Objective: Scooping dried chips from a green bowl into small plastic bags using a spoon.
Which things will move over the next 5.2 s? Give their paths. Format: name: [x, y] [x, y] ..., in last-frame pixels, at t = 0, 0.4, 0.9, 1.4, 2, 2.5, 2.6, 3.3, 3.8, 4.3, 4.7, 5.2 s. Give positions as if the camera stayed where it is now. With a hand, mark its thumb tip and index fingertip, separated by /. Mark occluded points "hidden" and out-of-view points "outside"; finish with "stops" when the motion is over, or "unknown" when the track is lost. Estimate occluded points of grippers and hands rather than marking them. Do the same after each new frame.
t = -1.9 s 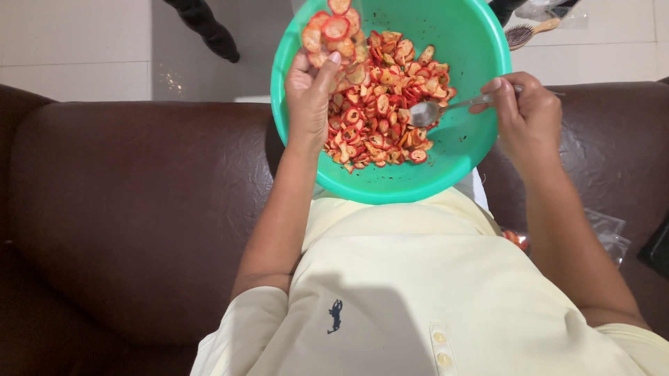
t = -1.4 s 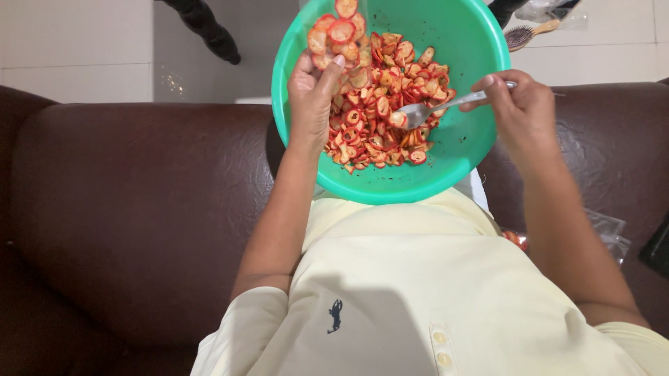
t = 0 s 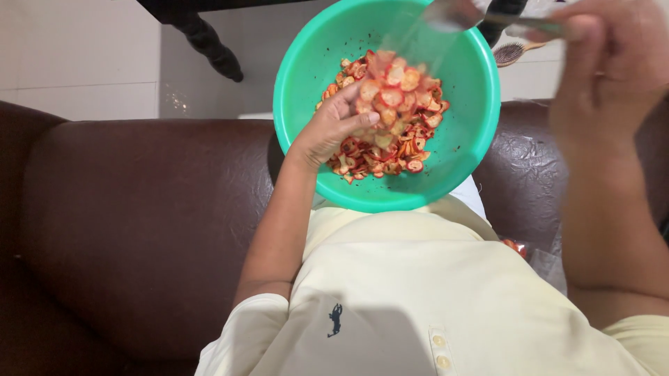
metal spoon: [502, 20] [483, 85] [403, 129] [413, 123] [408, 72] [406, 79] [407, 80] [477, 8] [457, 37] outside [464, 60] [452, 96]
small clear plastic bag of chips: [397, 84] [349, 59] [317, 47] [309, 57] [313, 57] [312, 57] [310, 56] [369, 93] [371, 90] [362, 83] [317, 60] [323, 62]
round red-edged chip: hidden hidden hidden hidden hidden [359, 99] [357, 100] [406, 27] [388, 70] [373, 62] [312, 25] [321, 28]
left hand: [378, 117]/[381, 82] [348, 83]/[337, 51] [322, 68]/[308, 41] [315, 77]/[301, 53] [316, 78]/[303, 56] [316, 77]/[306, 56] [314, 76]/[304, 55] [359, 115]/[365, 92] [360, 119]/[368, 97] [351, 111]/[355, 83] [318, 75]/[311, 60] [322, 75]/[316, 63]
right hand: [590, 15]/[557, 22] [500, 81]/[500, 83] [422, 142]/[418, 137] [429, 129]/[431, 125] [436, 50]/[429, 58] [434, 49]/[428, 60] [437, 49]/[430, 62] outside/[549, 3] outside/[487, 19] outside/[540, 5] [509, 33]/[502, 42] [475, 70]/[472, 81]

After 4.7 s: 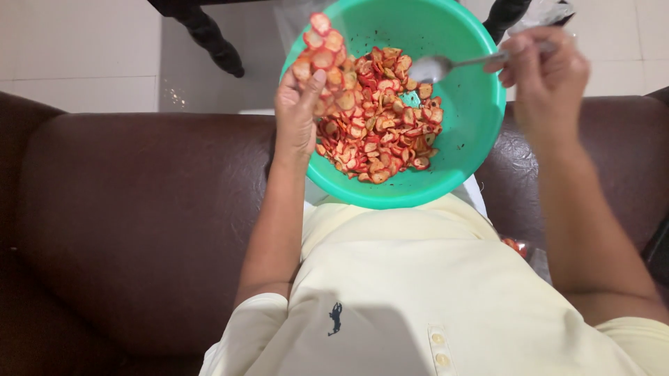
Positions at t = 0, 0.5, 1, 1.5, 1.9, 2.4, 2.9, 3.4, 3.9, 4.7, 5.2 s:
metal spoon: [473, 61] [459, 97] [359, 139] [449, 68] [392, 65] [409, 134] [409, 135] [456, 104] [443, 89] [406, 99] [406, 102]
small clear plastic bag of chips: [324, 59] [330, 60] [314, 55] stops
round red-edged chip: [320, 23] [329, 26] [308, 21] [301, 21] [302, 21] stops
left hand: [324, 73]/[318, 58] [329, 74]/[323, 61] [315, 70]/[306, 57] [310, 70]/[301, 53] [310, 71]/[302, 56] [309, 71]/[299, 52] [310, 72]/[302, 59] stops
right hand: [518, 34]/[511, 44] [483, 72]/[479, 82] [372, 144]/[368, 139] [473, 61]/[466, 70] [398, 72]/[390, 65] [437, 160]/[426, 146] [432, 146]/[425, 136] [493, 89]/[486, 97] [469, 85]/[465, 88] [428, 107]/[423, 98] [424, 97]/[416, 93]

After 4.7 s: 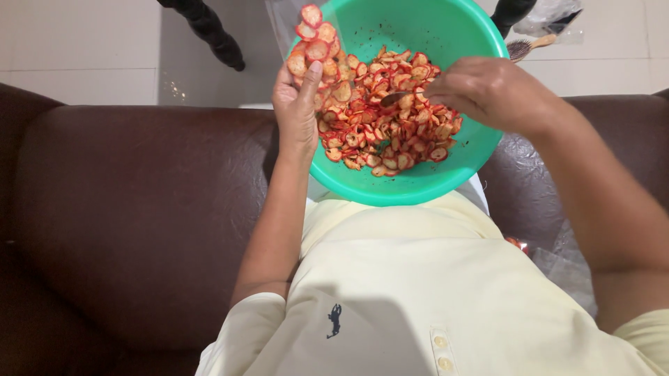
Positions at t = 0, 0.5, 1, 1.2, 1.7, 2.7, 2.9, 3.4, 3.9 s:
metal spoon: [413, 94] [413, 97] [423, 84] [423, 85] [439, 84] [438, 88] [435, 93] [447, 104] [440, 107]
right hand: [436, 102]/[430, 93] [431, 92]/[423, 88] [445, 57]/[440, 68] [440, 60]/[438, 68] [462, 53]/[454, 68] [462, 57]/[457, 72] [456, 66]/[449, 78] [467, 67]/[468, 86] [456, 76]/[458, 88]

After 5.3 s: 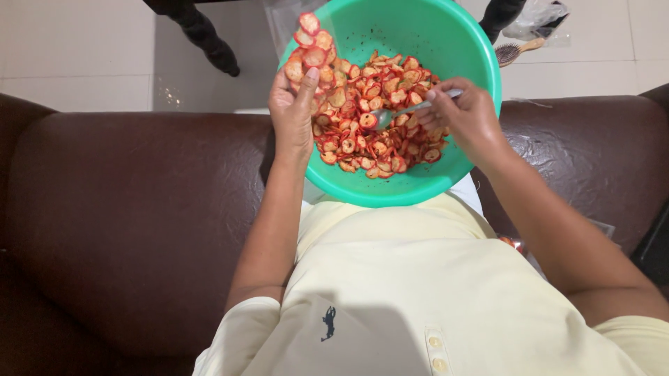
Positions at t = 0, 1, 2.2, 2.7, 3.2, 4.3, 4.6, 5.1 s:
metal spoon: [414, 108] [502, 26] [520, 1] [446, 77] [388, 158] [403, 104] [435, 90] [495, 25]
small clear plastic bag of chips: [315, 56] [381, 100] [357, 84] [323, 64] [318, 63] [311, 62] [317, 63] [375, 104]
round chip with dark spots: [368, 121] [425, 50] [341, 72] [303, 61] [300, 60] [289, 58] [298, 58] [360, 91]
broken red-edged chip: hidden hidden hidden hidden hidden [363, 121] [381, 111] [419, 44]
left hand: [315, 71]/[308, 63] [369, 119]/[355, 120] [357, 106]/[351, 77] [330, 81]/[318, 58] [326, 78]/[314, 54] [318, 75]/[304, 54] [325, 78]/[311, 56] [368, 124]/[374, 103]
right hand: [431, 91]/[434, 94] outside outside [457, 89]/[457, 79] [406, 179]/[405, 170] [427, 81]/[424, 89] [467, 60]/[458, 76] outside/[536, 5]

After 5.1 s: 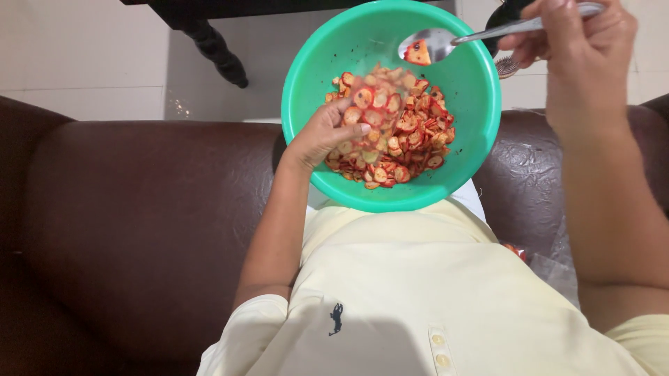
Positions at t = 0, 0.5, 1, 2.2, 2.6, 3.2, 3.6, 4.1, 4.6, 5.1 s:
metal spoon: [489, 33] [444, 57] [473, 16] [449, 89] [440, 106] [421, 122] [413, 135] [409, 134] [403, 138] [402, 138]
small clear plastic bag of chips: [376, 110] [377, 110] [364, 96] [311, 71] stops
round chip with dark spots: [363, 97] [364, 101] [348, 87] [292, 74] [295, 73] stops
broken red-edged chip: [418, 52] [379, 80] [358, 66] [283, 51] [286, 51] stops
left hand: [370, 128]/[376, 109] [371, 133]/[379, 107] [363, 120]/[365, 90] [317, 82]/[303, 62] [319, 81]/[305, 62] stops
right hand: outside/[527, 15] [467, 34]/[458, 45] [537, 9]/[517, 12] [480, 79]/[474, 88] [463, 94]/[459, 102] [444, 109]/[441, 113] [428, 115]/[428, 123] [429, 111]/[428, 118] [416, 118]/[417, 126] [417, 116]/[413, 125]

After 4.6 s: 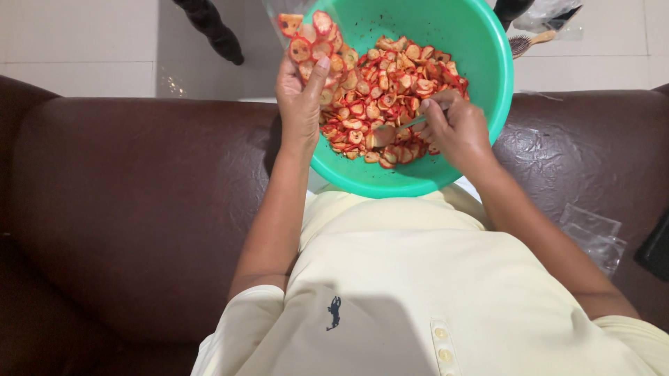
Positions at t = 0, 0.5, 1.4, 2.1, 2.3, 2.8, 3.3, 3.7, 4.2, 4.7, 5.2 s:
metal spoon: [410, 123] [409, 124] [516, 36] [487, 37] [486, 38] [510, 35] [396, 119] [468, 40] [457, 44] [449, 47] [437, 52]
small clear plastic bag of chips: [319, 47] [318, 47] [387, 85] [390, 90] [391, 89] [361, 63] [334, 45] [339, 48] [343, 48] stops
round chip with dark spots: [300, 49] [301, 49] [368, 81] [374, 91] [374, 90] [343, 62] [317, 49] [322, 53] [326, 55] stops
oval red-edged chip: [370, 140] [364, 147] [425, 54] [408, 73] [407, 72] [366, 29] [329, 10] [336, 15] [342, 18] stops
left hand: [325, 60]/[311, 37] [326, 60]/[312, 37] [379, 107]/[386, 81] [384, 116]/[366, 112] [383, 116]/[387, 101] [364, 83]/[360, 58] [339, 63]/[330, 42] [344, 69]/[335, 47] [346, 70]/[340, 47] stops
right hand: [424, 102]/[425, 111] [426, 101]/[421, 109] outside/[584, 11] outside/[521, 17] [523, 3]/[522, 16] [569, 13]/[551, 26] [409, 138]/[407, 129] [485, 30]/[482, 34] [473, 28]/[471, 33] [468, 26]/[463, 34] [455, 26]/[452, 39]

